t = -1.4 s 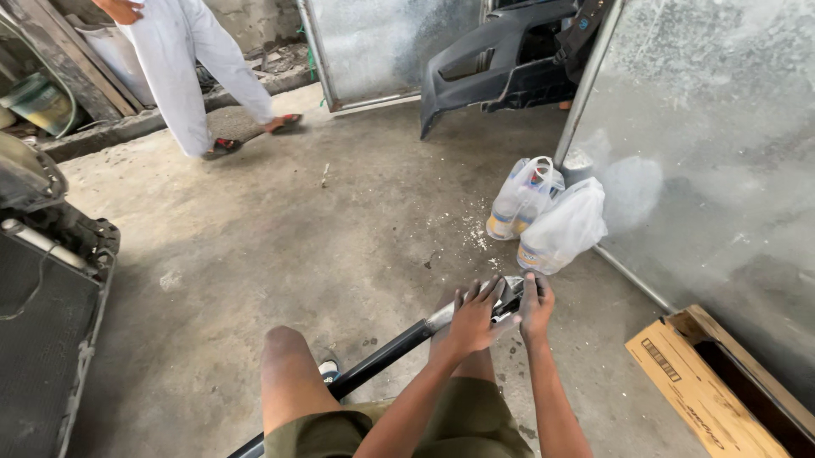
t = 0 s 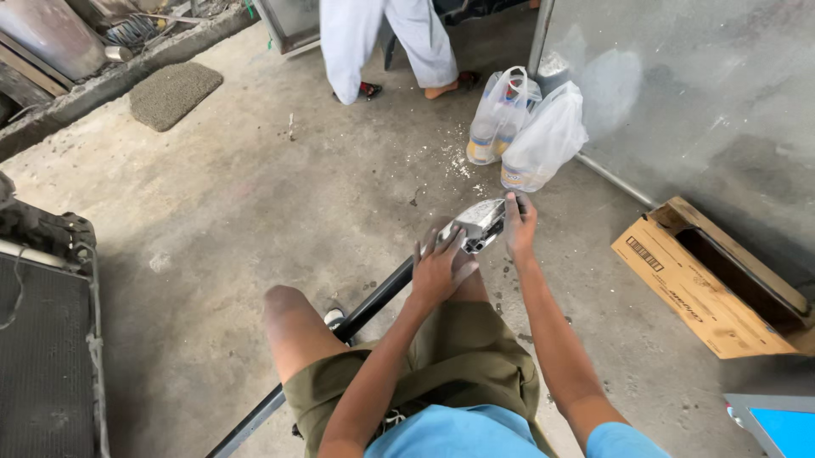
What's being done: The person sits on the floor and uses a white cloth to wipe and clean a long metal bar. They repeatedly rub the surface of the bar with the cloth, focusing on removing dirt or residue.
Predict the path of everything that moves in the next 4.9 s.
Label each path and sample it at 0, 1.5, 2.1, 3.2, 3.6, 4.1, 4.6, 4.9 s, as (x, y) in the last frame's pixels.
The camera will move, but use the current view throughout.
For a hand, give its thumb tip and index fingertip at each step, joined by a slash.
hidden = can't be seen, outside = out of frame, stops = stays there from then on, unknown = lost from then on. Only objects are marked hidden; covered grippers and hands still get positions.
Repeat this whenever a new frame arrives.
small dark gray sandpaper piece: (467, 230) (469, 234) (482, 230) (479, 227) (476, 230) (473, 229) (478, 226) (488, 213)
left hand: (479, 265)/(462, 228) (480, 276)/(471, 235) (487, 275)/(477, 233) (488, 271)/(477, 229) (482, 275)/(474, 232) (486, 278)/(471, 230) (489, 273)/(474, 227) (503, 266)/(482, 215)

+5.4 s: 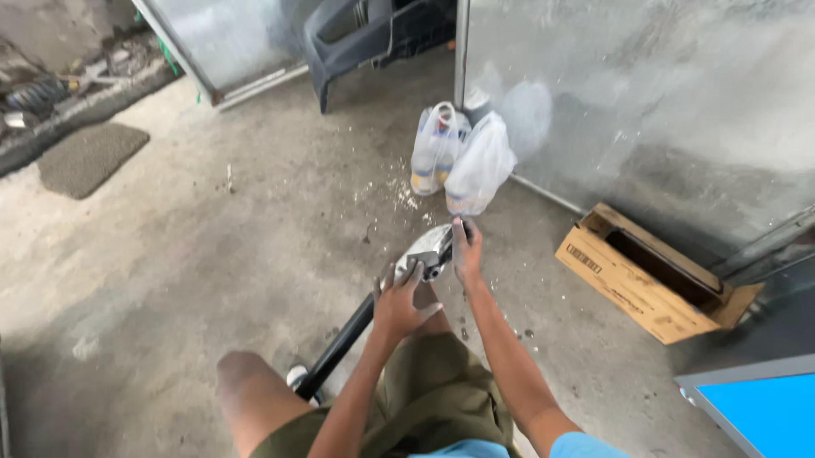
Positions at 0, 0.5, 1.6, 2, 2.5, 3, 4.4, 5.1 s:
long black metal bar with silver end: (326, 364) (329, 359) (331, 358) (329, 360) (327, 364) (325, 366) (325, 375) (324, 381)
small dark gray sandpaper piece: (423, 261) (419, 265) (431, 248) (433, 253) (421, 279) (441, 257) (437, 254) (434, 266)
left hand: (439, 307)/(419, 263) (437, 309)/(417, 265) (439, 296)/(429, 251) (444, 300)/(430, 256) (428, 324)/(418, 282) (444, 295)/(438, 260) (457, 293)/(433, 257) (448, 305)/(430, 271)
right hand: (454, 212)/(449, 221) (454, 211)/(447, 214) (450, 215)/(445, 224) (453, 221)/(447, 225) (462, 230)/(452, 228) (467, 223)/(457, 223) (471, 227)/(461, 229) (477, 230)/(467, 228)

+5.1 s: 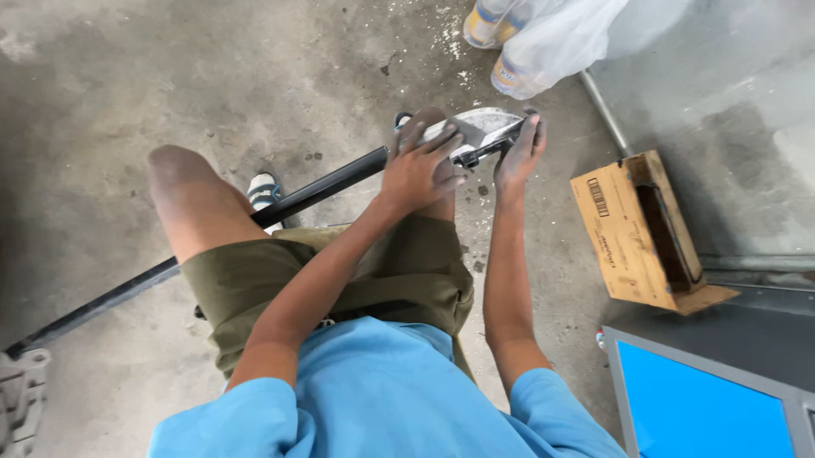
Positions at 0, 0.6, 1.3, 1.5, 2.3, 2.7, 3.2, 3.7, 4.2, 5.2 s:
small dark gray sandpaper piece: (466, 132) (494, 116) (506, 109) (507, 102) (478, 104) (487, 103) (474, 100) (465, 115) (457, 111) (468, 98)
left hand: (460, 183)/(458, 135) (492, 168)/(486, 116) (501, 159)/(498, 101) (509, 150)/(501, 89) (478, 155)/(474, 102) (480, 157)/(479, 98) (477, 150)/(473, 101) (466, 163)/(466, 111) (464, 159)/(468, 113) (471, 147)/(477, 99)
right hand: (539, 111)/(527, 103) (553, 97)/(539, 92) (550, 84)/(537, 77) (549, 78)/(535, 72) (536, 75)/(522, 73) (521, 76)/(507, 75) (519, 72)/(505, 71) (517, 72)/(502, 71) (515, 73)/(501, 74) (512, 65)/(498, 68)

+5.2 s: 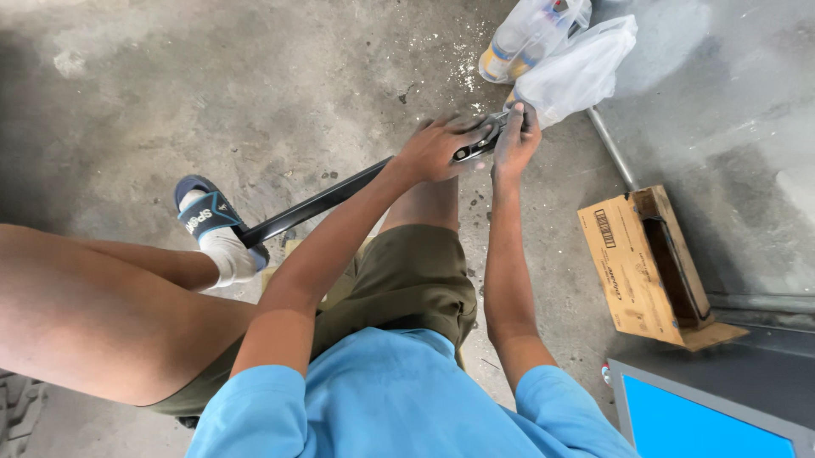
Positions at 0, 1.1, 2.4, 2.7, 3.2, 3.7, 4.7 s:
small dark gray sandpaper piece: (479, 125) (453, 137) (457, 131) (483, 115) (479, 118) (453, 134) (457, 137)
left hand: (480, 170)/(488, 126) (453, 171)/(456, 132) (463, 169)/(465, 130) (484, 158)/(483, 118) (486, 156)/(486, 117) (460, 168)/(462, 139) (451, 178)/(456, 137)

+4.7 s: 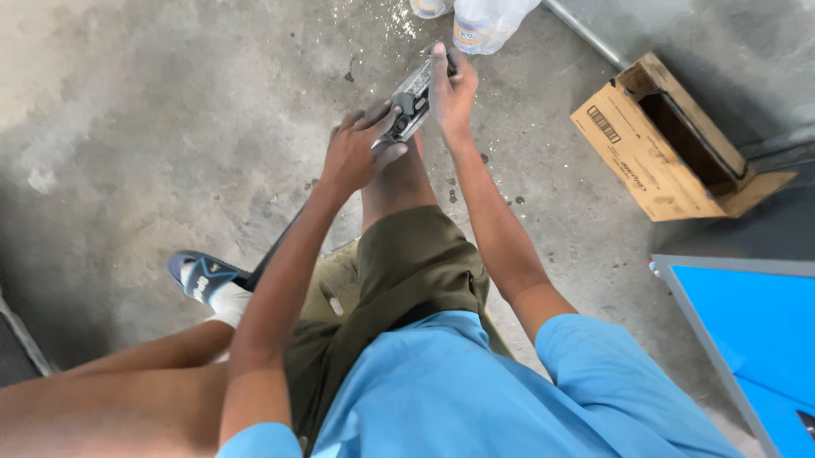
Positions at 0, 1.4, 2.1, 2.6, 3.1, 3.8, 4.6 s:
long black metal bar with silver end: (270, 256) (284, 241) (277, 251) (272, 248) (283, 236) (272, 245) (279, 246)
small dark gray sandpaper piece: (400, 104) (407, 82) (409, 67) (405, 61) (391, 76) (382, 83) (399, 78)
left hand: (411, 149)/(399, 104) (429, 124)/(408, 75) (435, 105)/(429, 61) (416, 58)/(421, 45) (416, 74)/(408, 66) (413, 83)/(404, 80) (407, 70)/(411, 79)
right hand: (439, 41)/(431, 57) (454, 45)/(433, 43) (453, 41)/(432, 40) (447, 39)/(429, 37) (447, 45)/(430, 42) (440, 48)/(421, 44) (421, 69)/(437, 53)

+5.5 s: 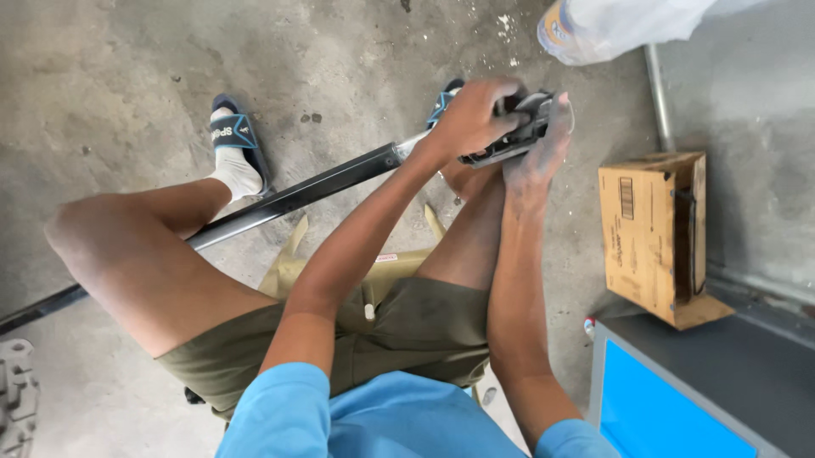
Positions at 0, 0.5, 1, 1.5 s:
small dark gray sandpaper piece: (509, 103) (468, 112) (438, 120) (431, 122)
left hand: (518, 120)/(518, 102) (491, 126)/(485, 115) (469, 136)/(458, 131) (465, 135)/(449, 126)
right hand: (571, 102)/(545, 96) (565, 108)/(533, 98) (575, 103)/(536, 86) (579, 107)/(535, 76)

